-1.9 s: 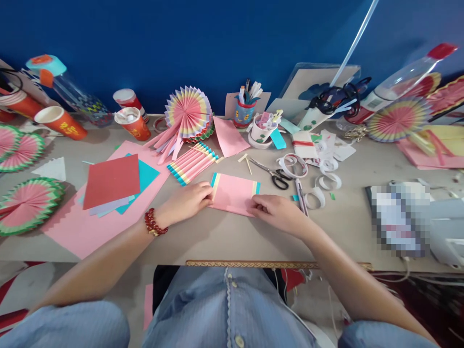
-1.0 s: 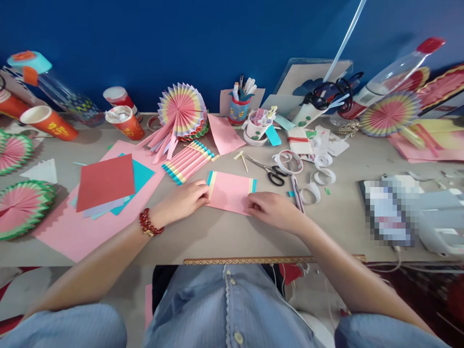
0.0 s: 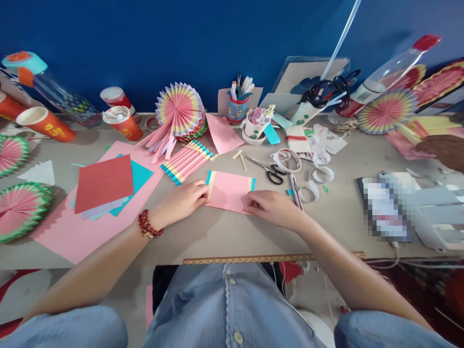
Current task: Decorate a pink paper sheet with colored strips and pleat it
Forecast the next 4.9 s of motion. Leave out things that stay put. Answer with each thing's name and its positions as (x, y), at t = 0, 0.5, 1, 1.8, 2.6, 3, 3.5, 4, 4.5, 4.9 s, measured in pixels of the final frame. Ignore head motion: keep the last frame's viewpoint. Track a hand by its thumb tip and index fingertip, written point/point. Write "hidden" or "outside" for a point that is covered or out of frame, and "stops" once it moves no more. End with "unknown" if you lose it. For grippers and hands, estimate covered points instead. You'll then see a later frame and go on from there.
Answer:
pink paper sheet with blue and yellow edge strips: (230, 191) (230, 191) (230, 189) (229, 191) (223, 185) (228, 192) (226, 199) (228, 197) stops
left hand: (210, 197)/(203, 202) (208, 197)/(204, 202) (220, 226)/(233, 208) (216, 252)/(220, 206) (222, 224)/(217, 199) (211, 206)/(224, 196) (202, 215)/(208, 214) (206, 208)/(206, 212) (208, 199)/(204, 203) (208, 200)/(204, 203)
right hand: (248, 207)/(252, 211) (246, 208)/(251, 211) (251, 210)/(232, 209) (271, 220)/(250, 211) (228, 218)/(230, 214) (247, 214)/(248, 203) (253, 216)/(251, 218) (249, 211)/(245, 212) (247, 204)/(246, 209) (247, 205)/(247, 209)

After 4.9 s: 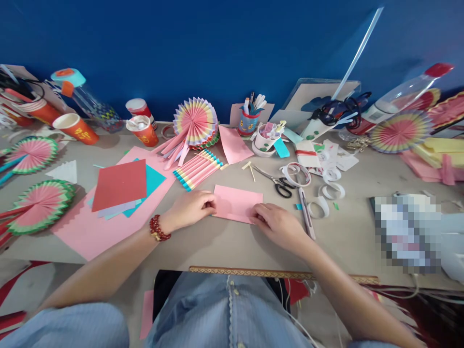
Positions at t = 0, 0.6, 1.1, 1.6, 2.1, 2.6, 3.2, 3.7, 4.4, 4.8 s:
left hand: (217, 208)/(213, 210) (218, 209)/(213, 212) (218, 209)/(213, 212) (219, 210)/(212, 212) (218, 210)/(212, 211) (217, 209)/(211, 212) (217, 210)/(211, 212) (216, 209)/(212, 212) (222, 224)/(241, 219) (214, 255)/(224, 216)
right hand: (255, 216)/(254, 221) (262, 216)/(262, 221) (262, 216)/(260, 220) (262, 216)/(263, 221) (263, 216)/(263, 221) (262, 216)/(262, 220) (262, 216)/(262, 221) (260, 217)/(261, 221) (263, 225)/(243, 219) (280, 232)/(256, 220)

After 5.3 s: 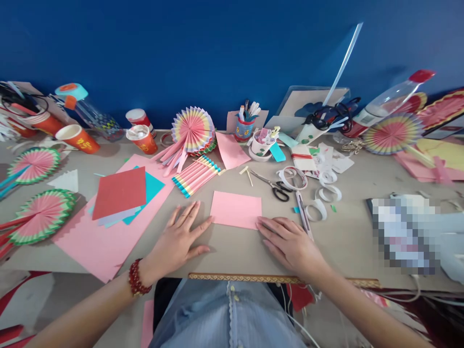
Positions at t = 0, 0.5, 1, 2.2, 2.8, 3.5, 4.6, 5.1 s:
pink paper sheet with blue and yellow edge strips: (236, 210) (235, 209) (226, 211) (222, 222) (226, 222) (226, 219) (223, 220) (223, 220)
left hand: (208, 248)/(214, 218) (201, 237)/(204, 217) (194, 226)/(192, 209) (199, 231)/(209, 226) (204, 234)/(205, 236) (204, 222)/(201, 226) (202, 225)/(201, 229) (202, 225)/(200, 231)
right hand: (268, 239)/(257, 227) (262, 231)/(254, 229) (248, 242)/(243, 239) (254, 237)/(242, 234) (246, 239)/(242, 240) (241, 227)/(241, 229) stops

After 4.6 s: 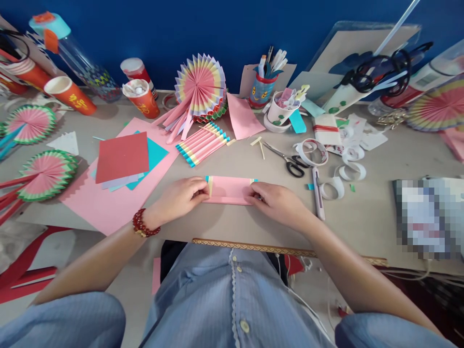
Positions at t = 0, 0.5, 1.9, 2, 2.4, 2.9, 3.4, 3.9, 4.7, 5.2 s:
pink paper sheet with blue and yellow edge strips: (230, 190) (230, 191) (230, 191) (230, 191) (231, 191) (230, 191) (232, 189) (231, 191) (209, 193) (243, 194)
left hand: (207, 194)/(207, 198) (208, 194)/(205, 200) (209, 195)/(206, 201) (210, 195)/(206, 201) (209, 194)/(205, 201) (205, 195)/(214, 194) (206, 204)/(231, 203) (197, 218)/(211, 199) (216, 214)/(223, 209) (219, 201)/(224, 197)
right hand: (251, 196)/(252, 199) (251, 196)/(251, 199) (252, 198)/(258, 203) (251, 198)/(258, 202) (252, 200)/(257, 203) (253, 199)/(251, 202) (253, 206)/(237, 202) (271, 209)/(253, 203) (238, 222)/(230, 212) (255, 206)/(250, 189)

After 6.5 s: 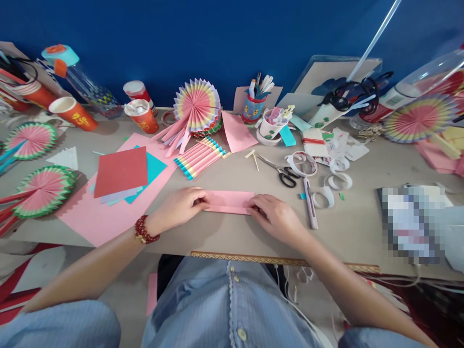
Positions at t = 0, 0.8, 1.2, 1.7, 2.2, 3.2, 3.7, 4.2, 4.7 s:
pink paper sheet with blue and yellow edge strips: (229, 202) (228, 202) (229, 202) (229, 201) (229, 201) (229, 201) (228, 202) (227, 201) (220, 197)
left hand: (210, 203)/(207, 206) (209, 204)/(203, 207) (209, 204)/(205, 208) (208, 204)/(204, 207) (208, 203)/(204, 207) (201, 213)/(225, 209) (201, 230)/(211, 207) (200, 222)/(209, 209) (220, 218)/(221, 214)
right hand: (252, 208)/(249, 210) (252, 206)/(251, 210) (252, 206)/(251, 211) (252, 205)/(252, 209) (252, 206)/(252, 209) (256, 212)/(242, 211) (273, 220)/(251, 210) (244, 213)/(242, 209) (229, 223)/(228, 221)

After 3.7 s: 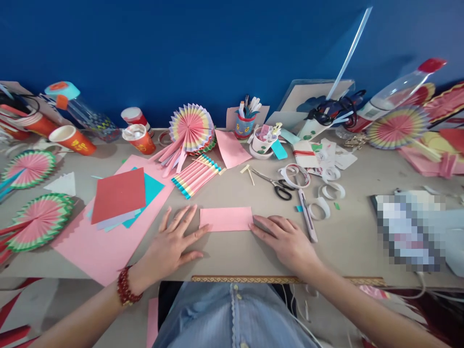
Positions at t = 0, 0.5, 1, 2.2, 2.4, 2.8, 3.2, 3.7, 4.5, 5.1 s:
pink paper sheet with blue and yellow edge strips: (226, 219) (225, 219) (217, 217) (229, 222) (229, 221) (228, 218) stops
left hand: (201, 251)/(210, 225) (199, 243)/(207, 228) (218, 239)/(220, 233) (205, 228)/(208, 228) (205, 227)/(205, 228) (205, 217)/(205, 223) (204, 217)/(204, 222) stops
right hand: (272, 235)/(250, 226) (242, 230)/(240, 226) (228, 243)/(227, 241) (253, 232)/(252, 233) (254, 228)/(251, 229) (252, 222)/(250, 225) (252, 220)/(252, 224) (252, 218)/(251, 223) (253, 218)/(254, 223) (253, 219)/(256, 224)

